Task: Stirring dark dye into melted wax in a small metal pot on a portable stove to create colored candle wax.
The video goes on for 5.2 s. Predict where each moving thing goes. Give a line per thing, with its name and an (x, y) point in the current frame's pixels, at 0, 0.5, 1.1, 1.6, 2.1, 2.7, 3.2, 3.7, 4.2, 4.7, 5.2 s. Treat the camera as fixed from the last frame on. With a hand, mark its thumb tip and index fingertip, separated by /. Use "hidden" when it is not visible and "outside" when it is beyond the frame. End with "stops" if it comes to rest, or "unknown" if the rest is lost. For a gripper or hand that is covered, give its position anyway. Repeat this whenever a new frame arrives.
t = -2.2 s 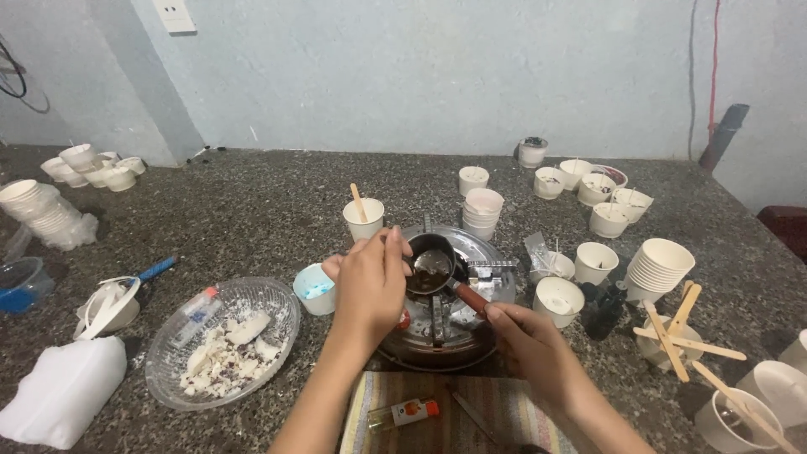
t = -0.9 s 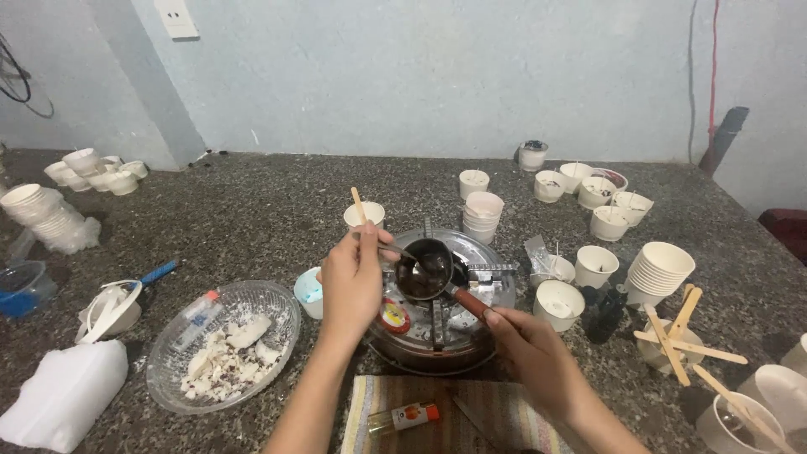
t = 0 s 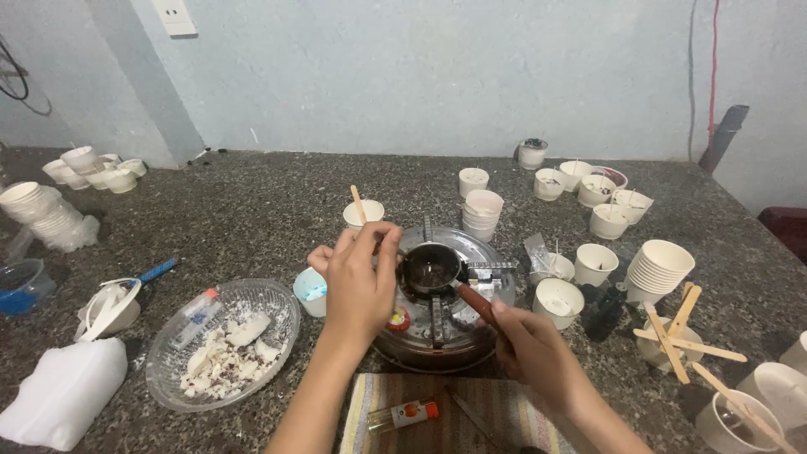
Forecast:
small metal spoon: (402, 255) (413, 255) (418, 267) (421, 264) (420, 265) (421, 263) (420, 263) (417, 261) (421, 263) (409, 265) (420, 267)
left hand: (395, 234)/(403, 238) (402, 238)/(418, 242) (411, 244)/(421, 264) (407, 242)/(424, 254) (412, 244)/(424, 265) (408, 240)/(423, 257) (404, 237)/(421, 264) (402, 239)/(423, 255) (402, 239)/(420, 263) (403, 241)/(414, 236) (418, 245)/(429, 264)
right hand: (495, 301)/(496, 349) (492, 306)/(485, 345) (490, 310)/(501, 346) stops

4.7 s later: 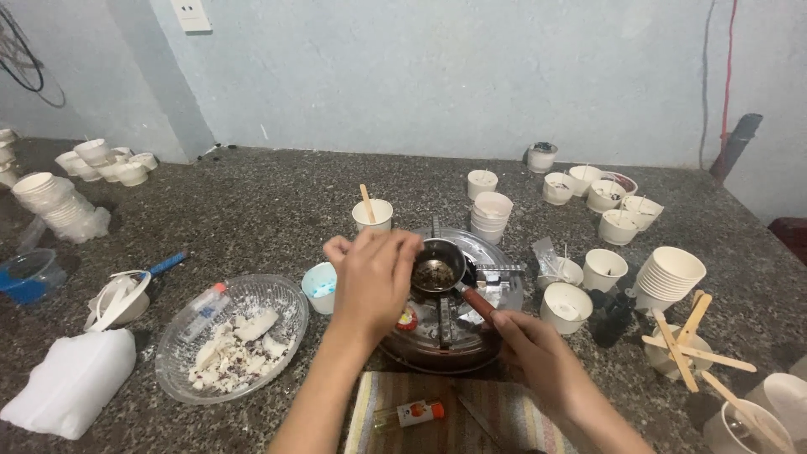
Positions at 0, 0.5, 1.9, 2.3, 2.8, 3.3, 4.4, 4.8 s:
left hand: (414, 240)/(424, 237) (429, 245)/(438, 265) (404, 233)/(415, 268) (408, 238)/(421, 256) (420, 244)/(430, 274) (402, 235)/(416, 269) (421, 241)/(436, 266) (422, 245)/(437, 269)

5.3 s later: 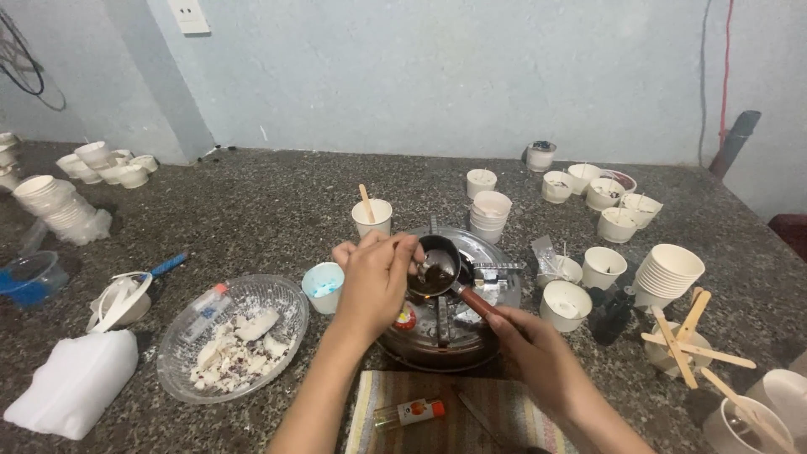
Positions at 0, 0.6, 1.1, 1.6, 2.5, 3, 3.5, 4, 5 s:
small metal spoon: (419, 269) (418, 255) (422, 258) (421, 268) (432, 264) (412, 257) (400, 262) stops
left hand: (412, 236)/(427, 263) (390, 228)/(414, 244) (400, 232)/(422, 251) (397, 231)/(416, 265) (426, 244)/(440, 264) (393, 228)/(412, 251) (369, 224)/(363, 217) (341, 214)/(338, 219) (212, 367)/(221, 343)
right hand: (494, 320)/(477, 338) (492, 318)/(481, 338) (492, 319)/(484, 344) (492, 319)/(481, 342) (495, 316)/(496, 348) (497, 310)/(488, 339) (493, 313)/(475, 332) (491, 315)/(474, 332) (494, 313)/(480, 335)

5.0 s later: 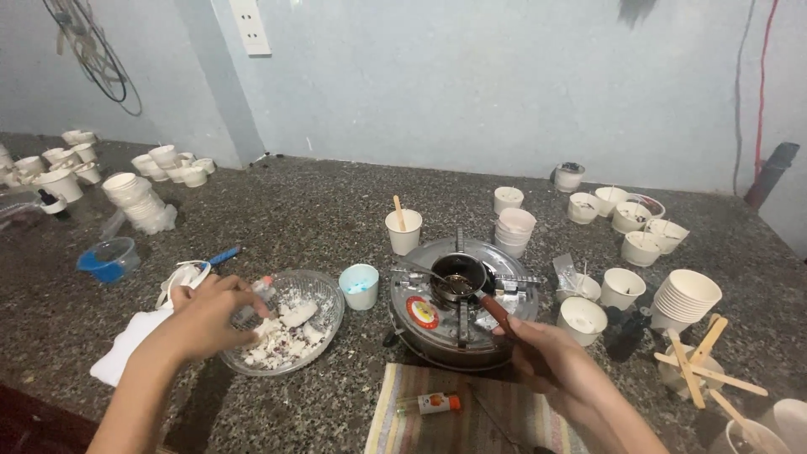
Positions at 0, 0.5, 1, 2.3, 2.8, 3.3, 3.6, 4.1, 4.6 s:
small metal spoon: (429, 271) (429, 271) (429, 271) (429, 271) (429, 271) (429, 271) (446, 259) (443, 268) (449, 273)
small white wax chunk: (265, 328) (264, 324) hidden (366, 259) (462, 267) stops
left hand: (260, 345)/(268, 325) (260, 332)/(265, 324) (254, 365)/(247, 362) (368, 256)/(356, 278) (440, 243)/(436, 247) (431, 262)/(431, 259) (441, 235)/(454, 243) (437, 241)/(448, 260) (448, 249)/(455, 275)
right hand: (509, 318)/(495, 338) (508, 316)/(495, 334) (508, 318)/(496, 335) (506, 319)/(509, 345) (508, 321)/(494, 340) (509, 319)/(485, 304) (508, 321)/(490, 336) (507, 324)/(502, 344) (510, 323)/(508, 343)

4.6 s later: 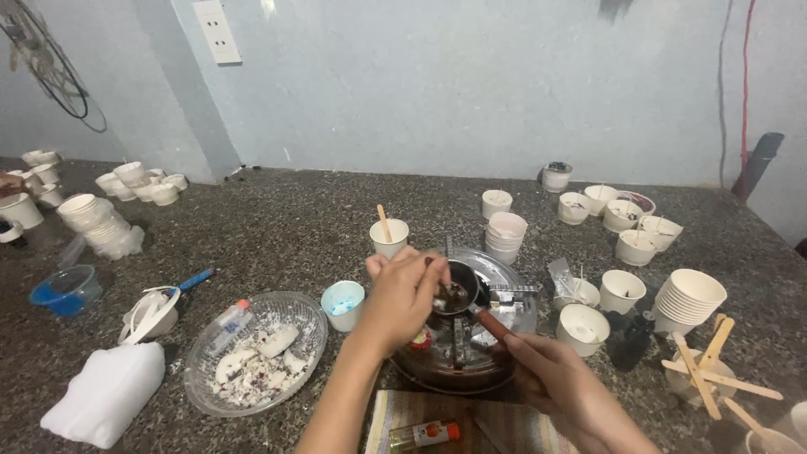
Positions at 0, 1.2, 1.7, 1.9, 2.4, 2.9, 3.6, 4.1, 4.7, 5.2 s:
left hand: (440, 261)/(449, 289) (432, 261)/(441, 285) (435, 264)/(445, 284) (439, 266)/(448, 260) (431, 260)/(442, 267) (423, 253)/(442, 272) (443, 265)/(456, 270) (442, 259)/(455, 286) (443, 265)/(452, 268) (443, 262)/(456, 288)

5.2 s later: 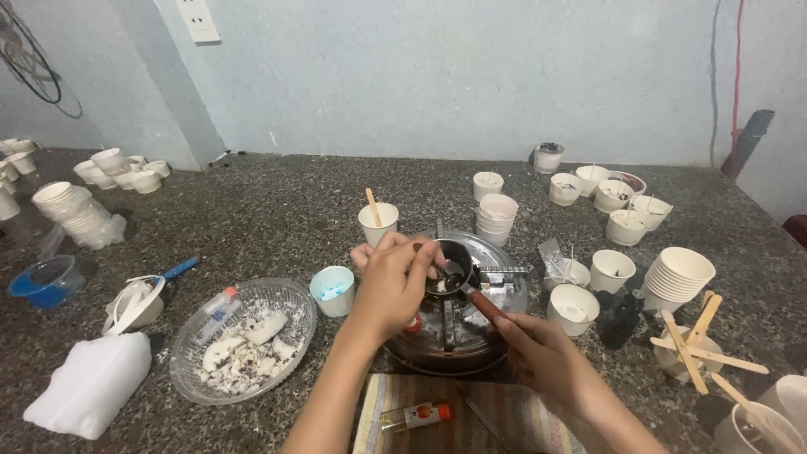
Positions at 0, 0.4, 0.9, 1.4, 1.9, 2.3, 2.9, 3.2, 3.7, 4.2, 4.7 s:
left hand: (432, 244)/(446, 270) (425, 245)/(430, 247) (440, 250)/(448, 244) (421, 238)/(431, 264) (423, 241)/(438, 251) (419, 240)/(422, 258) (419, 240)/(430, 264) (427, 248)/(440, 244) (427, 249)/(435, 249) (422, 244)/(429, 264) (422, 244)/(435, 268)
right hand: (501, 320)/(495, 343) (500, 322)/(486, 338) (502, 321)/(486, 334) (501, 322)/(489, 338) (500, 324)/(484, 334) (501, 323)/(481, 334) (499, 324)/(483, 337) (498, 323)/(480, 331) (499, 325)/(479, 333) (498, 323)/(487, 340) (498, 325)/(488, 343)

